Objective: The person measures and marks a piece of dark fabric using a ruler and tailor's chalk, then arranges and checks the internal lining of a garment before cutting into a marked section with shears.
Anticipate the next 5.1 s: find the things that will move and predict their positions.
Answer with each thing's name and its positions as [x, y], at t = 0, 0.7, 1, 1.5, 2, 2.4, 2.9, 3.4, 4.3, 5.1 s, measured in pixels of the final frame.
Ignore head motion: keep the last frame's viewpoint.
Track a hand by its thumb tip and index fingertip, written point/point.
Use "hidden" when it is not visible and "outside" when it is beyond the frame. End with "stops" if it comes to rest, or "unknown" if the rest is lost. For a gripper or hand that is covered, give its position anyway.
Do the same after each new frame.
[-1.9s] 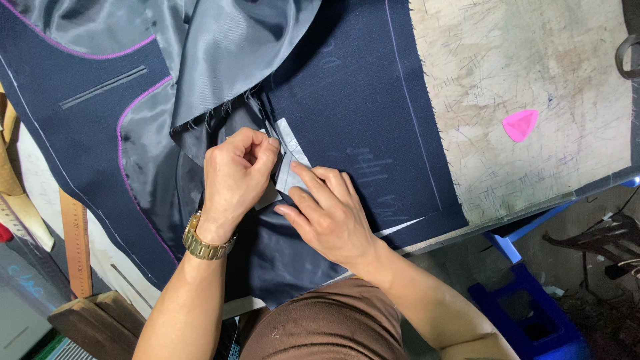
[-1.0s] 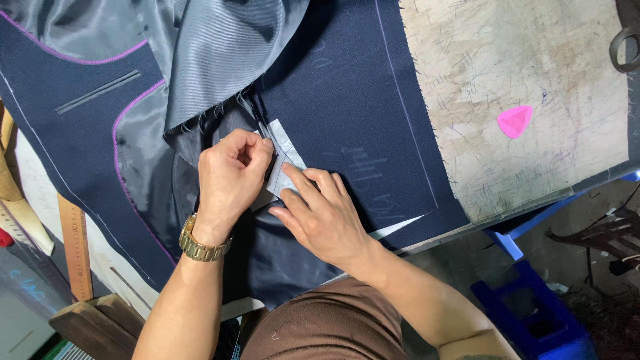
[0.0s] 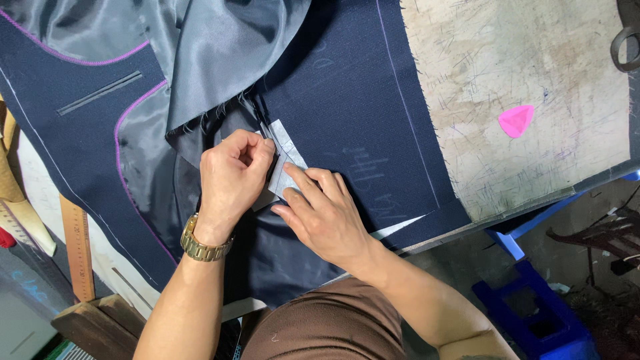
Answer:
navy jacket panel with satin lining: [236, 100] [236, 100] [236, 100] [225, 106] [212, 119] [212, 122] [217, 129] [200, 150] [235, 147] [242, 168]
left hand: [266, 142]/[264, 154] [265, 143]/[264, 154] [265, 143]/[264, 154] [258, 136]/[264, 149] [220, 183]/[207, 171] [203, 198]/[163, 181] [207, 244]/[178, 234] [218, 255]/[219, 263] [364, 249]/[336, 241] [367, 252]/[363, 257]
right hand: [273, 204]/[286, 192] [275, 204]/[287, 191] [275, 204]/[287, 191] [308, 177]/[315, 166] [281, 193]/[284, 179] [316, 192]/[322, 181] [328, 123]/[329, 121] [292, 15]/[303, 36] [332, 128]/[347, 121] [419, 42]/[427, 26]

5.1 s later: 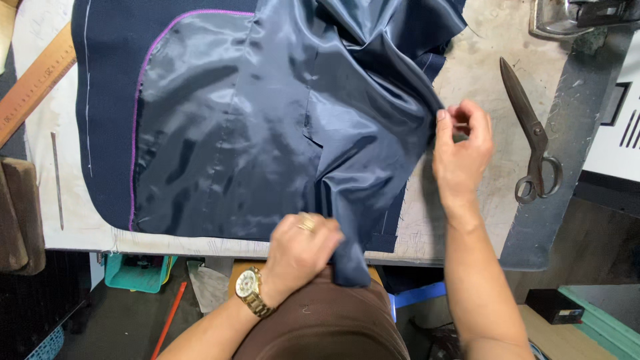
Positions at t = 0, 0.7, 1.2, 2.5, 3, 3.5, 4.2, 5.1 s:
navy jacket panel with satin lining: [280, 120] [285, 124] [287, 115] [288, 107] [275, 115] [305, 97] [301, 84] [299, 95]
left hand: [341, 231]/[335, 235] [312, 217]/[308, 201] [324, 160]/[335, 137] [327, 176]/[334, 147] [327, 175]/[335, 147] [318, 161]/[331, 141] [326, 151]/[329, 134] [330, 160]/[332, 135]
right hand: [442, 115]/[451, 109] [419, 140]/[434, 125] [406, 181]/[431, 164] [304, 252]/[311, 242] [324, 255]/[322, 249] [329, 191]/[331, 183] [335, 156]/[336, 159] [378, 236]/[377, 230]

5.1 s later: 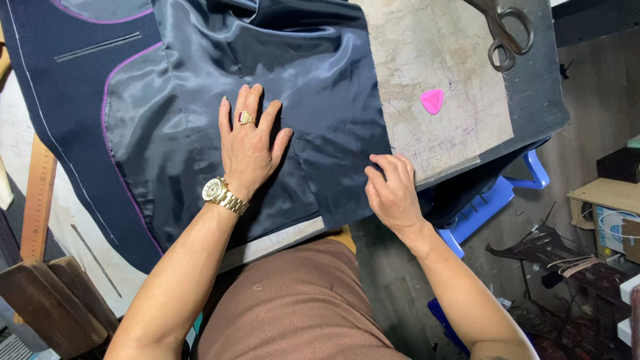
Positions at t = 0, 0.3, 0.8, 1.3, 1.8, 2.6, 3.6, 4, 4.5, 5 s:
navy jacket panel with satin lining: [230, 85] [228, 86] [221, 87] [224, 89] [239, 104] [240, 107] [210, 74] [198, 92] stops
left hand: [291, 127]/[278, 104] [290, 128]/[278, 104] [318, 135]/[320, 114] [320, 97]/[322, 73] [307, 192]/[313, 182] [304, 202]/[310, 191] [319, 79]/[329, 63] [275, 109]/[272, 87] [278, 145]/[279, 138] [299, 171]/[301, 160]
right hand: [373, 172]/[368, 167] [375, 190]/[371, 185] [362, 186]/[360, 182] [335, 195]/[331, 191] [320, 186]/[324, 186] [321, 186]/[323, 185] [352, 179]/[350, 175] [317, 173]/[330, 157] [315, 158]/[324, 147] [315, 153]/[320, 145]

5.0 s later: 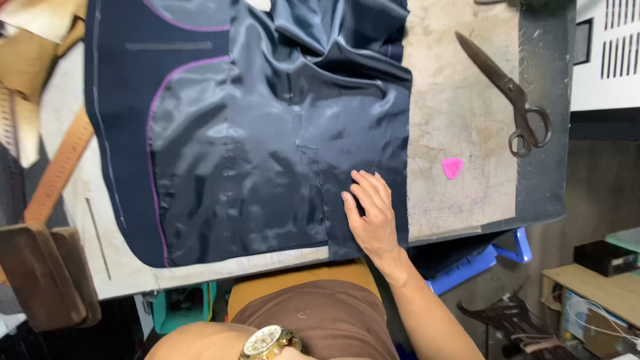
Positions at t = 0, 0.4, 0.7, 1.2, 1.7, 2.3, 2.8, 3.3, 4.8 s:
left hand: [337, 214]/[342, 205] [308, 172]/[308, 155] [308, 173]/[304, 154] [307, 174]/[303, 156] [277, 148]/[275, 133] [279, 152]/[280, 135] [287, 147]/[292, 132] stops
right hand: [343, 192]/[350, 186] [319, 174]/[321, 168] [320, 174]/[322, 168] [326, 181]/[326, 177] [316, 162]/[318, 156] [353, 162]/[357, 157] [312, 158]/[314, 154] [313, 157]/[316, 154] [438, 171]/[461, 165]

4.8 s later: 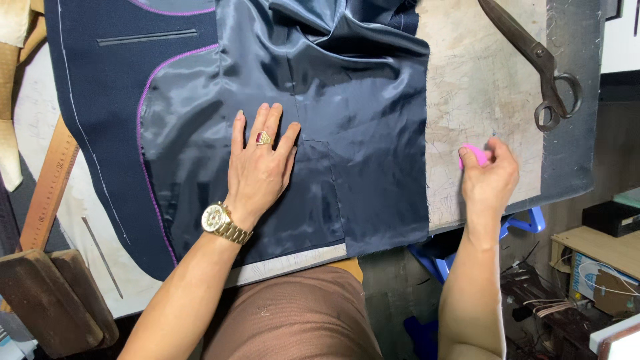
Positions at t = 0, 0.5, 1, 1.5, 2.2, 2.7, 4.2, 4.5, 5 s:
pink triangular tailor's chalk: [474, 156] [309, 165] [275, 115] [279, 125] [311, 160] [416, 167] [352, 156] [291, 165] [288, 163]
clear plastic ruler: outside outside outside outside outside hidden [278, 116] stops
left hand: [292, 145]/[297, 127] [308, 166]/[310, 162] [268, 111]/[276, 118] [273, 124]/[278, 128] outside outside [288, 116]/[300, 119] stops
right hand: [459, 152]/[485, 143] [328, 163]/[330, 154] [310, 138]/[310, 138] [308, 141]/[310, 138] [311, 161]/[306, 155] [408, 170]/[406, 160] [344, 156]/[348, 157] [287, 166]/[292, 163] [283, 164]/[289, 163]

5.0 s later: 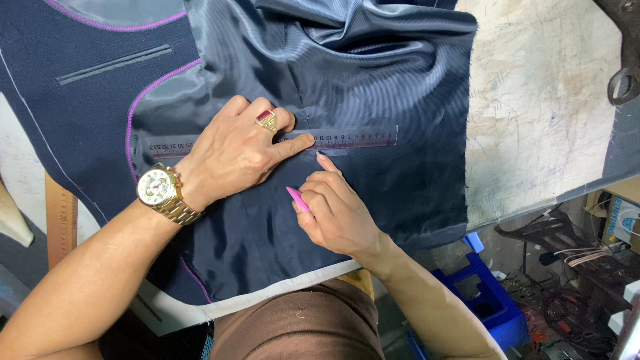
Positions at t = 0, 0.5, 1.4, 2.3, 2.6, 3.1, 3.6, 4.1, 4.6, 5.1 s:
pink triangular tailor's chalk: [298, 199] [292, 203] [392, 168] [392, 169] [393, 169] [393, 168] [395, 169] [395, 169] [361, 173] [326, 167]
clear plastic ruler: [275, 142] [276, 143] [280, 145] [281, 145] [333, 142] [358, 141] [362, 140] [364, 140] stops
left hand: [290, 142]/[308, 139] [291, 144]/[310, 139] [290, 139]/[318, 138] [295, 143]/[319, 138] [300, 136]/[321, 136] [312, 132]/[350, 142] [315, 133]/[355, 140] [315, 130]/[361, 143] [309, 132]/[317, 142] [315, 133]/[355, 142]
right hand: [293, 200]/[299, 196] [289, 204]/[296, 200] [389, 172]/[391, 156] [389, 173]/[391, 159] [389, 172]/[391, 157] [390, 172]/[391, 159] [391, 171]/[394, 154] [391, 172]/[393, 153] [365, 174]/[367, 171] [333, 163]/[325, 160]

